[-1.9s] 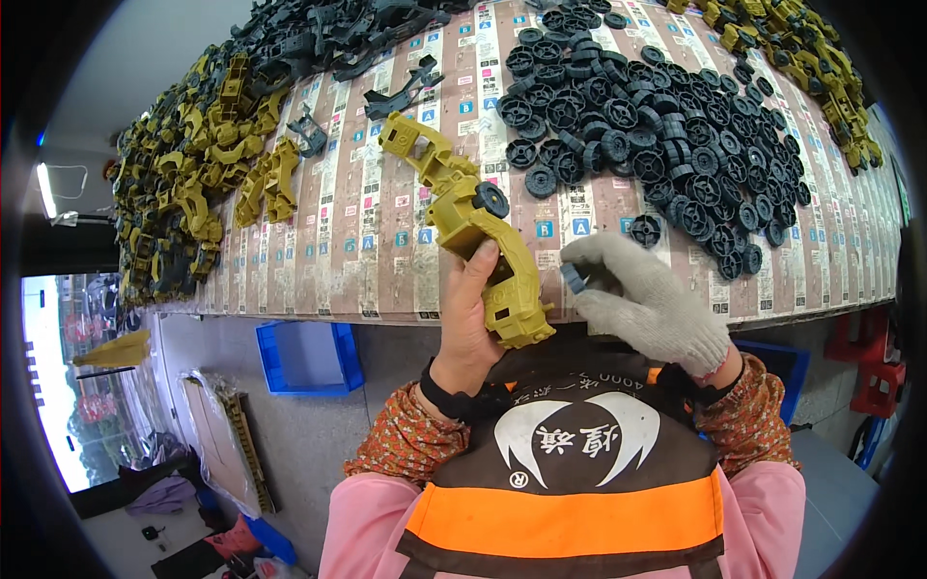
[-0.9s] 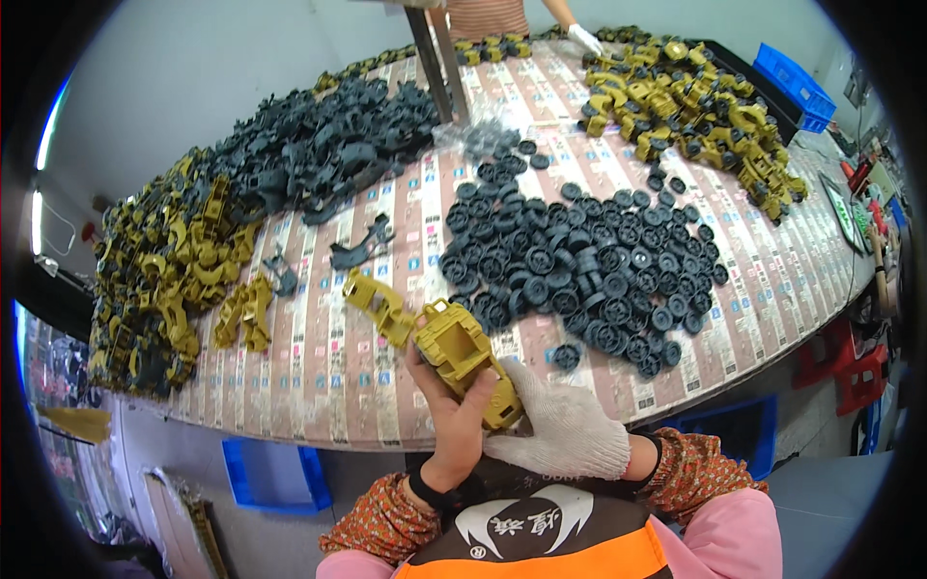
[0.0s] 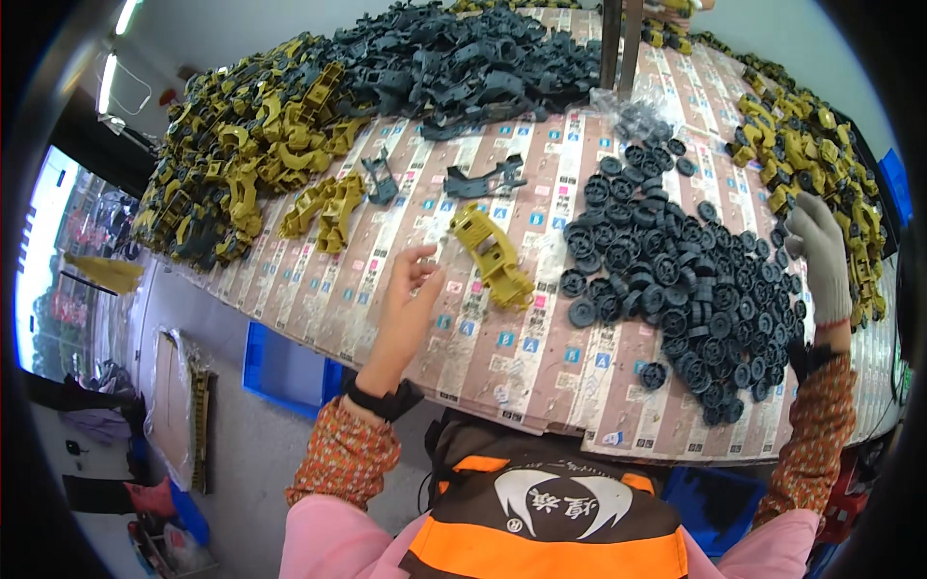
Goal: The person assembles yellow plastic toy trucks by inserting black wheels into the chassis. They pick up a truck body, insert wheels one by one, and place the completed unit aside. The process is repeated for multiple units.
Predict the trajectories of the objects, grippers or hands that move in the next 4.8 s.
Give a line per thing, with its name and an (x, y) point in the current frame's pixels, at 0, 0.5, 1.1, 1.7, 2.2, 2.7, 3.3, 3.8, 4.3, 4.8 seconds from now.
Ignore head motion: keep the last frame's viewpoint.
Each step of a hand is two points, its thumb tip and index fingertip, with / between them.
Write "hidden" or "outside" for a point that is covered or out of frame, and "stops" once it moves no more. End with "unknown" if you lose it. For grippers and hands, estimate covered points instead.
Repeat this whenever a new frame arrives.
yellow toy truck body: (492, 258) (497, 258) (519, 374) (573, 427) (581, 430) (595, 432) (567, 408) (566, 405) (566, 401) (579, 409)
black toy wheel: (653, 375) (653, 375) (648, 382) (611, 369) (615, 383) (619, 396) (577, 344) (566, 330) (561, 326) hidden
black toy wheel: hidden hidden hidden hidden hidden hidden (684, 376) (622, 405) (591, 421) hidden
left hand: (439, 274)/(427, 247) (512, 246)/(462, 205) (496, 320)/(521, 323) (571, 402)/(562, 358) (584, 422)/(573, 360) (604, 419)/(599, 366) (561, 366)/(558, 345) (545, 352)/(556, 345) (556, 360)/(543, 331) (593, 423)/(556, 343)
right hand: (796, 209)/(795, 194) (682, 391)/(684, 373) (647, 394)/(656, 369) (608, 382)/(612, 361) (608, 412)/(614, 382) (679, 395)/(684, 373) (694, 382)/(699, 368) (623, 415)/(629, 396) (597, 436)/(597, 404) (586, 460)/(591, 423)

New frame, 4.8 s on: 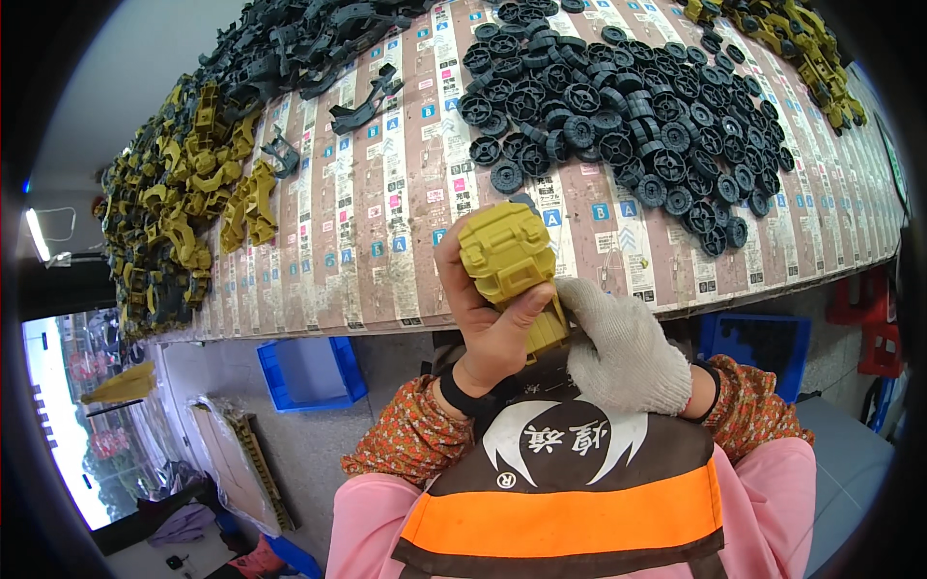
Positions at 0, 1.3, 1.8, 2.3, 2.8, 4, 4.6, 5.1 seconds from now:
yellow toy truck body: (516, 278) (518, 276) (529, 291) (502, 282) (516, 296) (524, 281) (505, 284) (495, 273)
black toy wheel: hidden hidden (556, 250) (549, 249) (553, 236) (547, 240) (521, 233) (500, 209)
black toy wheel: hidden hidden hidden hidden hidden (643, 198) (643, 198) (588, 278)
left hand: (551, 291)/(467, 216) (508, 246)/(512, 223) (517, 254)/(537, 242) (487, 247)/(508, 237) (523, 276)/(502, 234) (549, 267)/(503, 206) (521, 256)/(486, 217) (478, 234)/(489, 224)
right hand: (575, 341)/(563, 296) (651, 214)/(640, 185) (594, 252)/(587, 223) (571, 256)/(566, 232) (560, 249)/(556, 226) (661, 216)/(666, 201) (647, 224)/(651, 212) (589, 288)/(599, 267)

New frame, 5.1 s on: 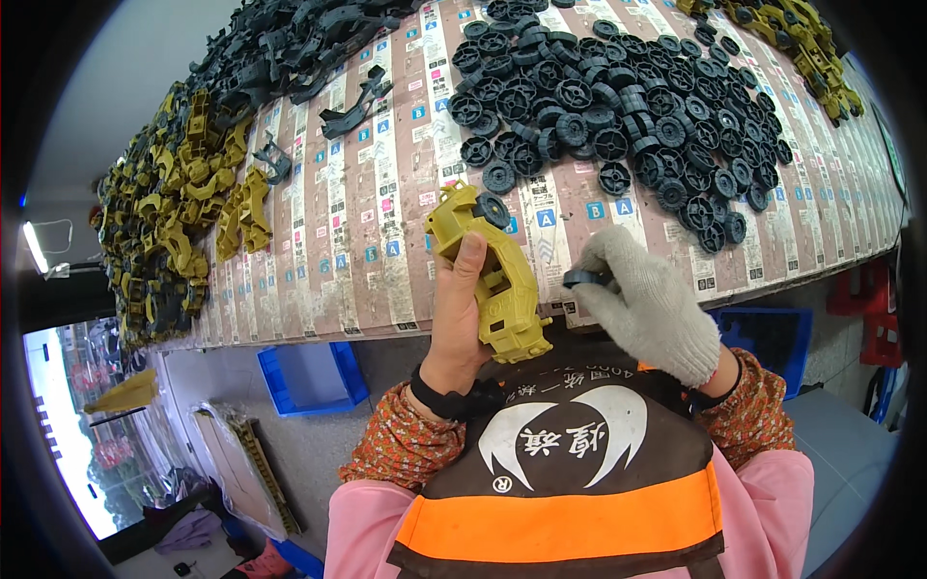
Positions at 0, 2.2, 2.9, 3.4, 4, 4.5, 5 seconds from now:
yellow toy truck body: (253, 210) (253, 210) (309, 175) (308, 202) (471, 283) (518, 295) (484, 296)
black toy wheel: hidden hidden hidden hidden (569, 183) (550, 234) (538, 247)
left hand: (471, 236)/(483, 225) (287, 224)/(280, 216) (316, 197)/(294, 174) (297, 205)/(313, 170) (435, 239)/(482, 226) (525, 270)/(499, 221) (496, 281)/(459, 226)
right hand: (586, 288)/(595, 266) outside (726, 164)/(715, 133) (630, 153)/(625, 135) (583, 192)/(584, 160) (563, 254)/(558, 217) (559, 261)/(549, 236)

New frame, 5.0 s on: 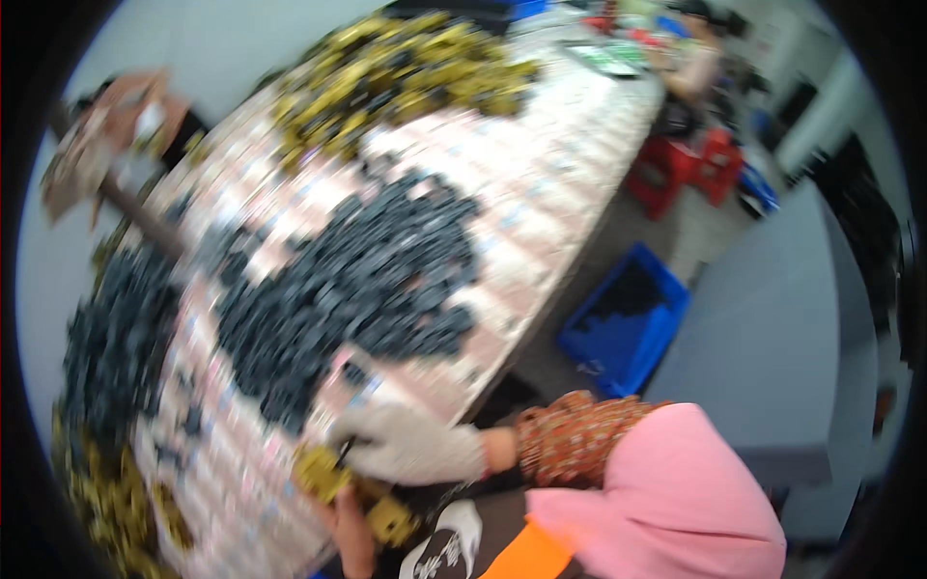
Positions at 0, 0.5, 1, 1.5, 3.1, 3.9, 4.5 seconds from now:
yellow toy truck body: (352, 495) (377, 484) (367, 508) (339, 513) (307, 509) (363, 488) (352, 465)
black toy wheel: (343, 450) (361, 455) (379, 460) (313, 459) hidden hidden hidden
black toy wheel: (353, 373) (353, 373) (353, 373) (382, 346) hidden hidden hidden
left hand: (348, 482)/(303, 458) (379, 475)/(332, 433) (378, 484)/(335, 443) (303, 494)/(309, 453) (344, 486)/(280, 492) (321, 504)/(325, 439) (337, 452)/(345, 426)
right hand: (362, 450)/(347, 437) (397, 450)/(381, 433) (386, 421)/(371, 415) (393, 344)/(364, 331) (405, 500)/(373, 485) (426, 447)/(409, 427) (504, 311)/(491, 291)

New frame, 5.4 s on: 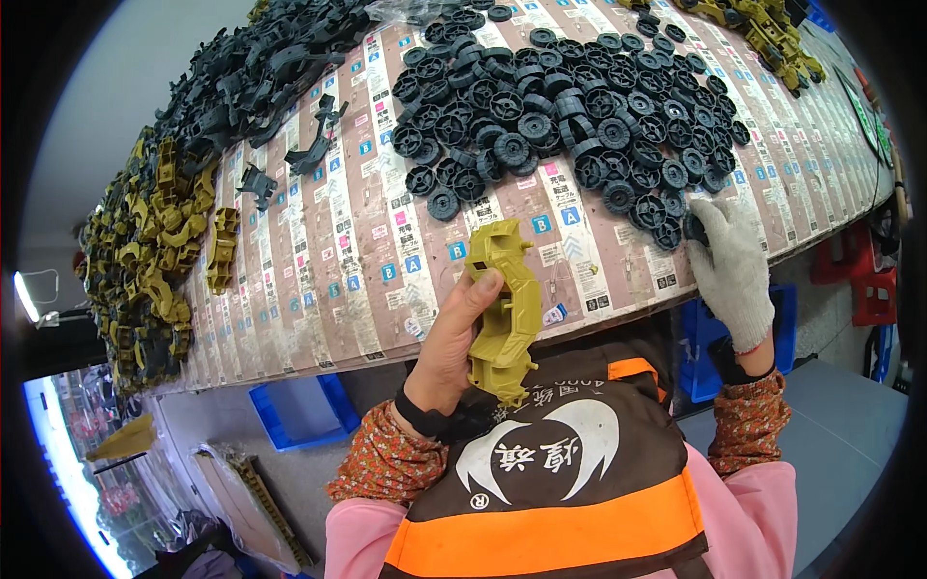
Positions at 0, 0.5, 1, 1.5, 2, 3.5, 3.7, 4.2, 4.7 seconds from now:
yellow toy truck body: (504, 311) (527, 324) (531, 322) (547, 324) (510, 292) (470, 268) (457, 194) outside hidden
black toy wheel: (695, 227) (569, 262) (564, 265) (547, 243) (529, 221) hidden hidden hidden hidden
left hand: (487, 274)/(513, 257) (549, 300)/(507, 230) (560, 308)/(508, 234) (571, 332)/(545, 244) (520, 266)/(487, 215) (503, 267)/(373, 211) (464, 197)/(378, 159) (305, 246)/(297, 227) (247, 196)/(235, 197)
right hand: (703, 240)/(700, 201) (591, 261)/(559, 245) (581, 270)/(560, 243) (593, 314)/(580, 269) (668, 234)/(687, 220) (543, 349)/(537, 284) (493, 284)/(512, 175) outside (590, 4)/outside

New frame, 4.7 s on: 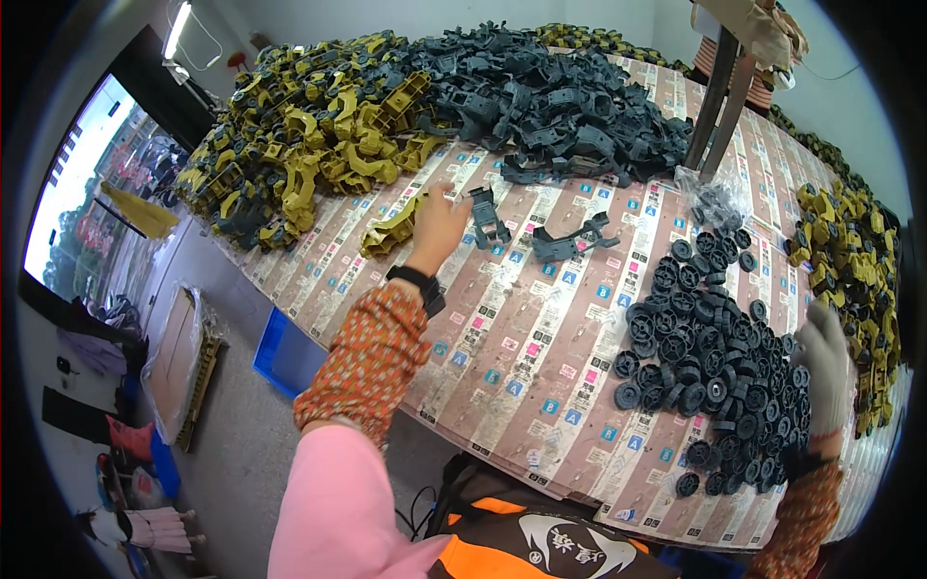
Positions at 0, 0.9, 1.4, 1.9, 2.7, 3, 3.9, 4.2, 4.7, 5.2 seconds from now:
yellow toy truck body: (394, 226) (541, 359) (566, 429) (568, 414) (580, 494) (586, 493) (613, 510) (604, 496) (582, 463) (591, 459)
black toy wheel: hidden hidden (691, 452) (623, 458) (638, 467) (638, 471) (641, 478) (642, 480) (620, 426) (622, 416)
black toy wheel: hidden hidden hidden (690, 486) (690, 486) (690, 486) (690, 486) (686, 488) (679, 492) (621, 501)
left hand: (465, 202)/(451, 188) (528, 366)/(558, 358) (522, 435)/(553, 408) (584, 411)/(591, 345) (611, 485)/(608, 426) (614, 489)/(609, 424) (609, 527)/(648, 472) (626, 500)/(635, 444) (598, 433)/(604, 426) (605, 435)/(606, 416)
right hand: (808, 328)/(810, 306) (722, 493)/(731, 475) (699, 459)/(707, 448) (626, 468)/(635, 448) (637, 480)/(649, 460) (637, 485)/(650, 462) (637, 529)/(645, 506) (683, 504)/(693, 485) (680, 498)/(692, 490) (616, 515)/(633, 488)

